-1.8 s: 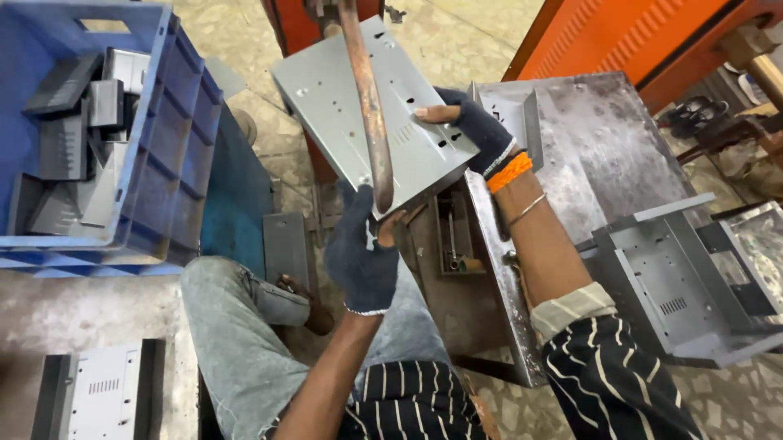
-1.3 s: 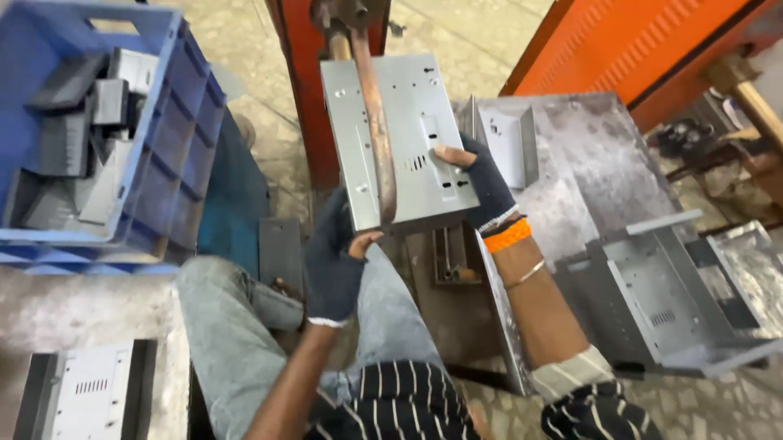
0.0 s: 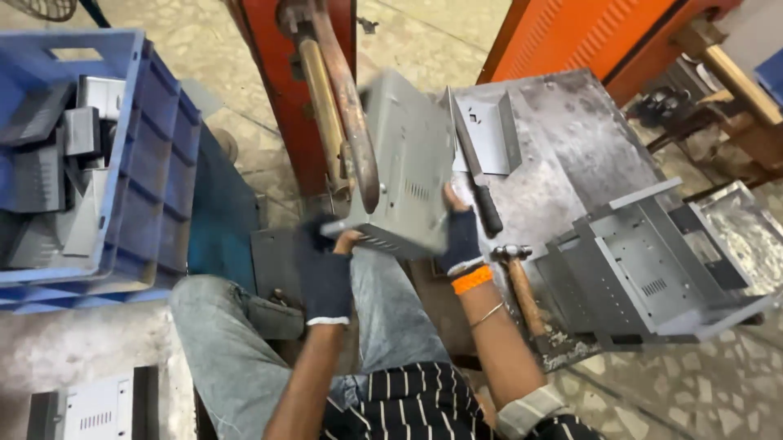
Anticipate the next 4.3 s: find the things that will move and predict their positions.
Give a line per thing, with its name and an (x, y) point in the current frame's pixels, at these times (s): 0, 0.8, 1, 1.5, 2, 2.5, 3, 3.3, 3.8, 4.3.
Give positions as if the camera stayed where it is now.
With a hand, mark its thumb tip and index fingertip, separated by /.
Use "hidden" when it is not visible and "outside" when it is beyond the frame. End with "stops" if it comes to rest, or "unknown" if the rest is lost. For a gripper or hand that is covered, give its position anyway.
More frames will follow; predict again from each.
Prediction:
grey sheet-metal chassis with louvered end: (398, 169) (449, 279) (450, 277) (457, 277) (467, 271) (460, 230) (469, 242) (466, 249) (434, 315) (410, 184)
ball-peen hammer with wooden handle: (524, 291) (543, 282) (577, 286) (573, 279) (582, 284) (606, 333) (594, 329) (559, 292) (524, 279) (524, 279)
left hand: (348, 232)/(323, 216) (444, 262)/(440, 259) (442, 253)/(444, 255) (450, 251)/(448, 251) (464, 250)/(461, 250) (450, 206)/(451, 201) (455, 217)/(457, 217) (451, 228)/(451, 230) (400, 298)/(398, 282) (351, 201)/(328, 158)
right hand: (442, 184)/(421, 172) (522, 269)/(523, 270) (547, 270)/(557, 250) (540, 258)/(538, 243) (550, 266)/(553, 246) (581, 316)/(582, 301) (572, 310)/(573, 289) (549, 287)/(548, 257) (468, 238)/(464, 247) (387, 161)/(406, 179)

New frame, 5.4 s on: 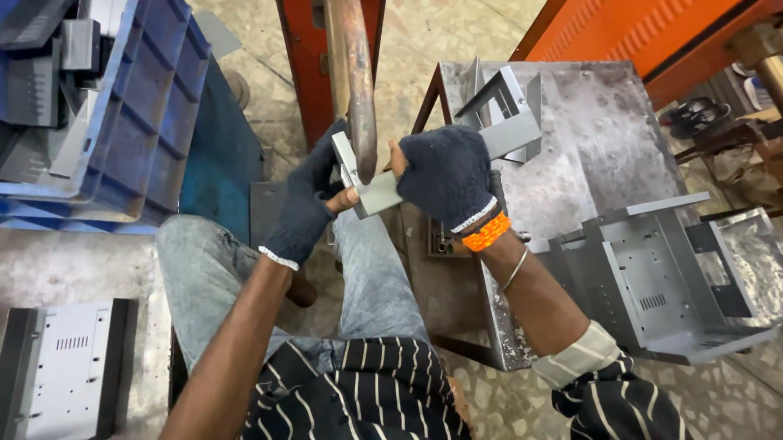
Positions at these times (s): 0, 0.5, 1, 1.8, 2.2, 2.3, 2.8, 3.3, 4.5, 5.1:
grey sheet-metal chassis with louvered end: (434, 159) (426, 159) (409, 137) (338, 248) (249, 140) (255, 129) (264, 118) (277, 114) outside (630, 284)
left hand: (361, 193)/(339, 129) (362, 204)/(344, 144) (349, 185)/(333, 129) (294, 224)/(303, 222) (331, 133)/(301, 148) (332, 128)/(306, 141) (333, 128)/(307, 141) (339, 112)/(321, 116) (357, 411)/(357, 395) (190, 295)/(191, 278)
right hand: (391, 146)/(409, 169) (391, 159)/(407, 174) (394, 154)/(404, 156) (424, 227)/(412, 218) (363, 183)/(383, 121) (362, 176)/(384, 117) (366, 184)/(388, 126) (435, 125)/(394, 125) (684, 273)/(745, 281) (285, 298)/(275, 253)

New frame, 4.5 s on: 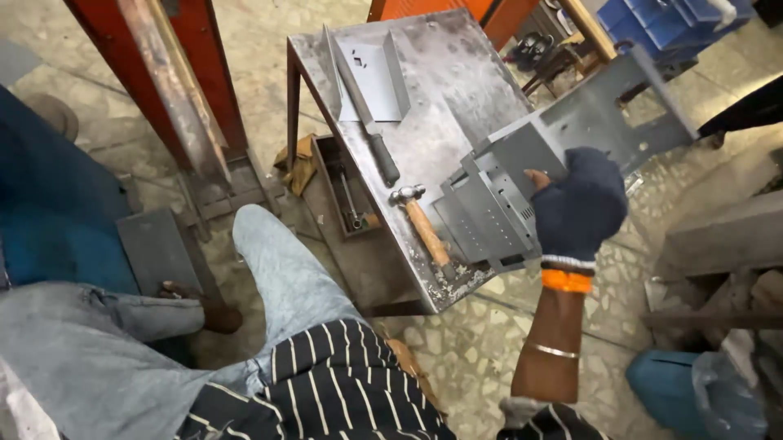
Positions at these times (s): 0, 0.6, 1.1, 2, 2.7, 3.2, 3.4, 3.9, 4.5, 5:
grey sheet-metal chassis with louvered end: (581, 137) (456, 185) stops
grey sheet-metal chassis with vent slots: hidden hidden (83, 308) (115, 291) (121, 231) (114, 236) (128, 238) (106, 238) (325, 131) (263, 154)
light grey louvered end panel: outside outside outside outside outside outside outside outside outside (35, 265)
left hand: (284, 412)/(281, 397) (31, 383)/(23, 364) outside outside outside outside outside outside outside (98, 241)/(158, 254)
right hand: (526, 175)/(565, 167) (145, 339)/(104, 296) (126, 326)/(92, 291) (142, 323)/(155, 279) (142, 283)/(168, 251) (135, 284)/(158, 256) (145, 286)/(162, 270) (128, 284)/(149, 252) (279, 301)/(299, 270) (280, 186)/(276, 163)

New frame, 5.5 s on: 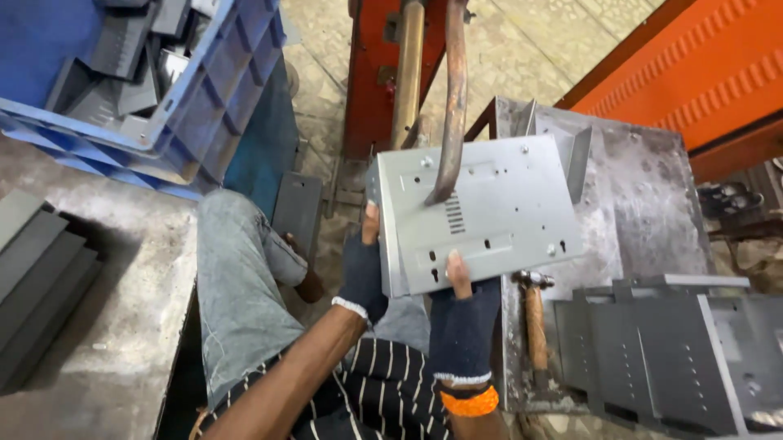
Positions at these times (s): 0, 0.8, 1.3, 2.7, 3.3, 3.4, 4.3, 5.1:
grey sheet-metal chassis with vent slots: (480, 210) (501, 150) (492, 129) (493, 176) (504, 152) (504, 145) (491, 138) (441, 144)
light grey louvered end panel: (387, 226) (407, 167) (404, 144) (444, 248) (456, 239) (459, 236) (475, 230) (419, 235)
left hand: (371, 208)/(398, 215) (426, 248)/(384, 145) (428, 218)/(380, 116) (398, 196)/(415, 164) (410, 195)/(425, 190) (412, 199)/(424, 194) (423, 225)/(414, 180) (365, 225)/(360, 183)
right hand: (456, 259)/(471, 234) (481, 202)/(478, 180) (472, 179)/(473, 159) (525, 216)/(517, 185) (527, 194)/(518, 169) (528, 194)/(518, 169) (527, 169)/(511, 148) (482, 177)/(474, 151)

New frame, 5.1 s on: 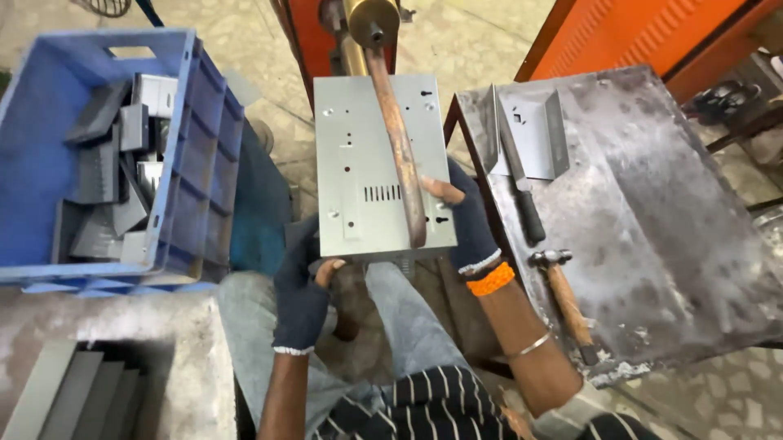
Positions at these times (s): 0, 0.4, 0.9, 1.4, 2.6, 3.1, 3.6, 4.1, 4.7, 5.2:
ball-peen hammer with wooden handle: (568, 303) (568, 303) (568, 303) (568, 303) (568, 303) (568, 303) (547, 303) (448, 371) (528, 354) (557, 321)
grey sheet-metal chassis with vent slots: (382, 165) (387, 155) (441, 249) (459, 198) (464, 198) (448, 301) (458, 279) (463, 265) (396, 293) (385, 305)
light grey louvered end panel: (389, 257) (377, 247) (380, 227) (378, 220) (386, 226) (447, 296) (453, 251) (457, 235) (449, 259) (457, 278)
left hand: (338, 263)/(321, 226) (332, 242)/(324, 220) (366, 222)/(349, 190) (393, 243)/(363, 171) (353, 221)/(378, 188) (367, 302)/(383, 317) (385, 274)/(394, 292) (391, 270)/(405, 288) (377, 272)/(388, 308) (391, 270)/(383, 304)
right hand: (429, 183)/(416, 160) (448, 178)/(431, 159) (430, 203)/(438, 217) (427, 200)/(440, 210) (424, 188)/(447, 204) (512, 292)/(505, 283) (539, 288)/(542, 294) (431, 362)/(442, 353) (508, 354)/(506, 332) (532, 308)/(538, 298)

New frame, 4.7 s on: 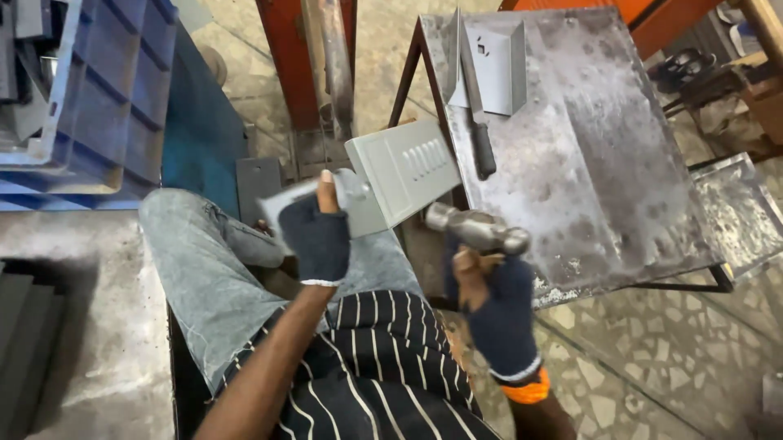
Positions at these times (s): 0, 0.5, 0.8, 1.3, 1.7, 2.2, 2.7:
ball-peen hammer with wooden handle: (475, 257) (511, 243) (522, 227) (506, 209) stops
grey sheet-metal chassis with vent slots: (349, 202) (335, 211) (290, 181) (241, 93) (247, 79) (258, 86) (279, 72)
light grey louvered end panel: (406, 169) (412, 187) (391, 166) (365, 107) (371, 101) (371, 110) (376, 101)
left hand: (328, 177)/(341, 219) (341, 172)/(335, 212) (333, 138)/(322, 165) (307, 75)/(286, 98) (317, 79)/(301, 85) (317, 83)/(304, 88) (334, 56)/(317, 64)
right hand: (456, 259)/(456, 240) (488, 233)/(495, 225) (478, 195)/(485, 173) (354, 129)/(368, 60) (356, 124)/(369, 59) (382, 112)/(374, 58) (425, 66)/(373, 59)

